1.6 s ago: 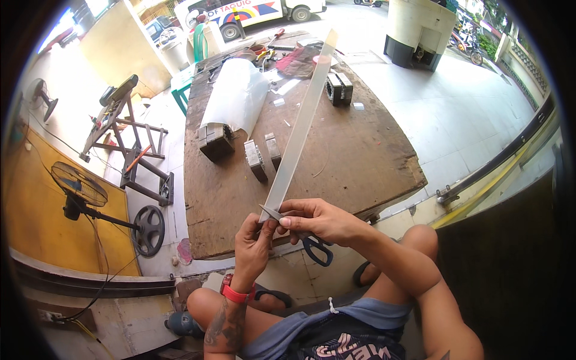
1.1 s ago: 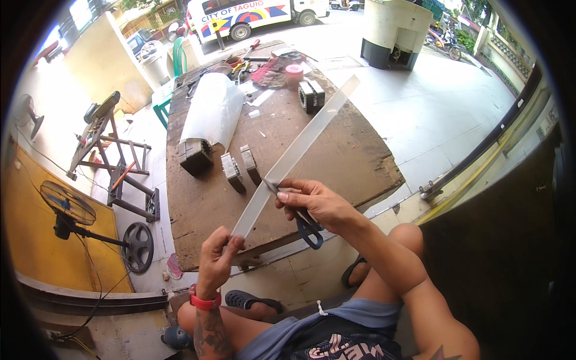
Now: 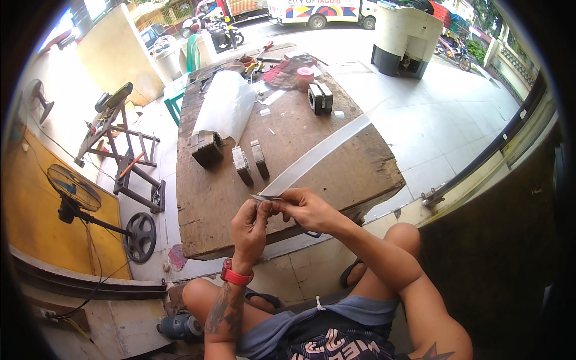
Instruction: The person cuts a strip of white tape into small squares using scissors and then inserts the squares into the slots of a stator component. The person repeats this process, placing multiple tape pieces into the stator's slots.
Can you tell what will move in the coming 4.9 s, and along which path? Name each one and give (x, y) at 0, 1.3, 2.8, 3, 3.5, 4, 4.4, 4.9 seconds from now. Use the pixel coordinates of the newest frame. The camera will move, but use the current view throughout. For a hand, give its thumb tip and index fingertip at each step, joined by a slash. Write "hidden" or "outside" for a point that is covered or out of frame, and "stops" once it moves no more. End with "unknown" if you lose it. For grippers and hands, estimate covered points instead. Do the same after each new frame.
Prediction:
long translucent white tape strip: (315, 155) (263, 206) (285, 238) (281, 234) (212, 207) (219, 225) (178, 237) (174, 234)
blue-handled scissors: (281, 202) (287, 213) (341, 170) (342, 169) (316, 174) (292, 183) (268, 150) (310, 141)
thin square slotted metal stator: (260, 159) (260, 159) (260, 159) (260, 159) (260, 159) (260, 159) (260, 158) (281, 157)
left hand: (266, 204)/(269, 211) (247, 227)/(206, 177) (277, 224)/(288, 226) (272, 222)/(282, 224) (209, 206)/(208, 205) (257, 207)/(258, 195) (218, 196)/(216, 187) (217, 199)/(215, 189)
right hand: (273, 205)/(263, 200) (281, 216)/(266, 204) (357, 176)/(355, 165) (361, 179)/(356, 160) (302, 186)/(300, 177) (279, 195)/(280, 185) (253, 164)/(270, 147) (295, 153)/(298, 145)

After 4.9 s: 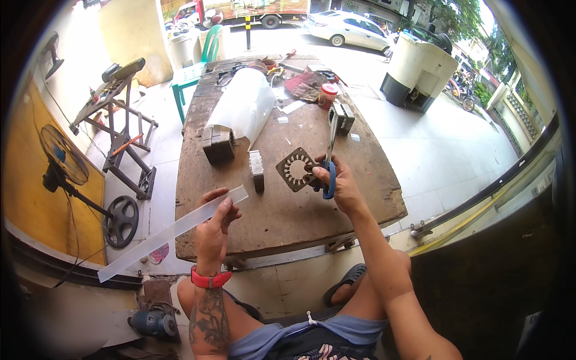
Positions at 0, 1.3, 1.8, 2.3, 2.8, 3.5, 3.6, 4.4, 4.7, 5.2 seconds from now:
long translucent white tape strip: (171, 231) (207, 243) (209, 244) (179, 254) (197, 266) (197, 262) (197, 263) (209, 267) (206, 268) (211, 240)
blue-handled scissors: (330, 159) (297, 249) (298, 249) (350, 193) (353, 185) stops
thin square slotted metal stator: (298, 170) (289, 174) (289, 174) (289, 174) (289, 174) (236, 227) (238, 226) (253, 232) (252, 232) (246, 231)
small white tape square: hidden hidden hidden (305, 208) (305, 208) (305, 206) (303, 208) (268, 229) stops
left hand: (224, 201)/(222, 190) (261, 216)/(258, 208) (264, 218)/(261, 209) (225, 211)/(226, 201) (230, 209)/(243, 199) (210, 211)/(229, 193) (213, 209)/(232, 193) (219, 216)/(247, 202) (218, 216)/(247, 202) (220, 211)/(246, 200)
right hand: (312, 169)/(315, 161) (283, 264)/(292, 249) (283, 263)/(291, 250) (344, 211)/(357, 189) (291, 192)/(300, 175) (308, 207)/(313, 197) (306, 209)/(309, 200) (276, 236)/(272, 226) (278, 238)/(268, 223) (268, 253)/(273, 229)

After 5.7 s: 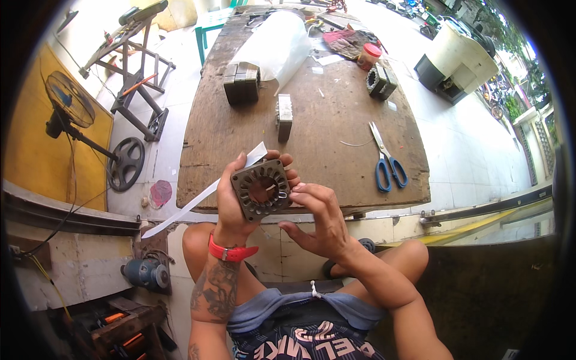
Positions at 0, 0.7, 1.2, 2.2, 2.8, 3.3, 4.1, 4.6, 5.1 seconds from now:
long translucent white tape strip: (203, 195) (197, 192) (189, 218) (193, 206) (200, 182) (205, 201) (219, 208) (221, 209) (208, 213)
blue-handled scissors: (383, 155) (383, 155) (383, 156) (373, 156) (337, 165) (346, 179) (325, 232) (319, 228) (319, 226)
thin square slotted metal stator: (263, 189) (270, 200) (252, 148) (255, 153) stops
small white tape square: (282, 193) (286, 207) hidden hidden hidden hidden hidden hidden hidden
left hand: (236, 156)/(275, 152) (246, 157)/(288, 168) (232, 132)/(248, 122) (183, 223)/(193, 221) (251, 199)/(270, 175) (283, 180)/(279, 163) (286, 182)/(282, 170) (288, 186)/(287, 177) (280, 183)/(274, 173)
right hand: (283, 220)/(295, 193) (297, 209)/(278, 194) (383, 166)/(390, 159) (361, 168)/(363, 147) (316, 182)/(316, 161) (328, 191)/(331, 174) (309, 247)/(317, 228) (303, 241)/(311, 224) (303, 239)/(310, 227)

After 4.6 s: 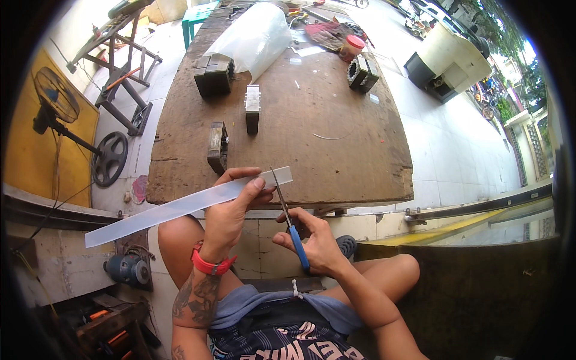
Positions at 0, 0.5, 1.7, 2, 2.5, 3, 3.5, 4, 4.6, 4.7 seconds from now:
long translucent white tape strip: (187, 204) (175, 209) (187, 209) (181, 205) (188, 204) (189, 204) (186, 204) (191, 202) (184, 203) (190, 202)
left hand: (256, 180)/(256, 171) (248, 177)/(243, 167) (253, 183)/(248, 173) (243, 179)/(237, 168) (253, 181)/(248, 172) (255, 181)/(248, 170) (243, 178)/(238, 168) (252, 181)/(249, 173) (241, 179)/(237, 169) (247, 180)/(242, 170)

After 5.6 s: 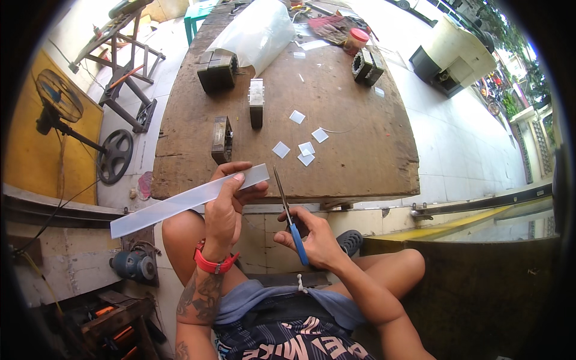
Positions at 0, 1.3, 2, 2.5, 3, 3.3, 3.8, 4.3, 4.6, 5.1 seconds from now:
long translucent white tape strip: (189, 199) (208, 194) (198, 196) (215, 192) (209, 190) (221, 191) (212, 195) (227, 189) stops

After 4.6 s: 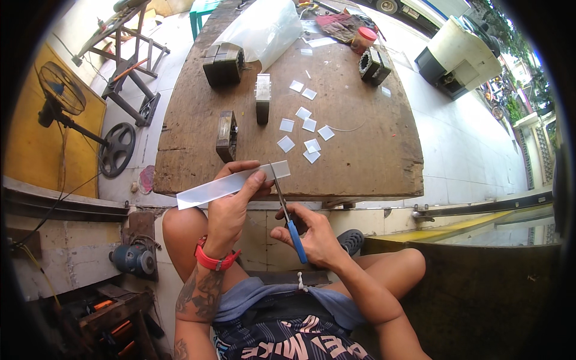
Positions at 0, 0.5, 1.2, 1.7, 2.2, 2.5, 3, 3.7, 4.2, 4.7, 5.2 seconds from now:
long translucent white tape strip: (232, 184) (233, 182) (229, 185) (247, 180) (235, 180) (255, 177) (256, 178) (261, 176) (255, 178) (257, 171) (269, 173)
left hand: (257, 173)/(254, 164) (251, 172)/(245, 160) (252, 171)/(248, 162) (256, 174)/(252, 163) (246, 170)/(245, 161) (255, 173)/(249, 162) (257, 173)/(253, 164) (256, 175)/(253, 167) (257, 176)/(254, 166) (248, 173)/(242, 163) (255, 177)/(250, 167)

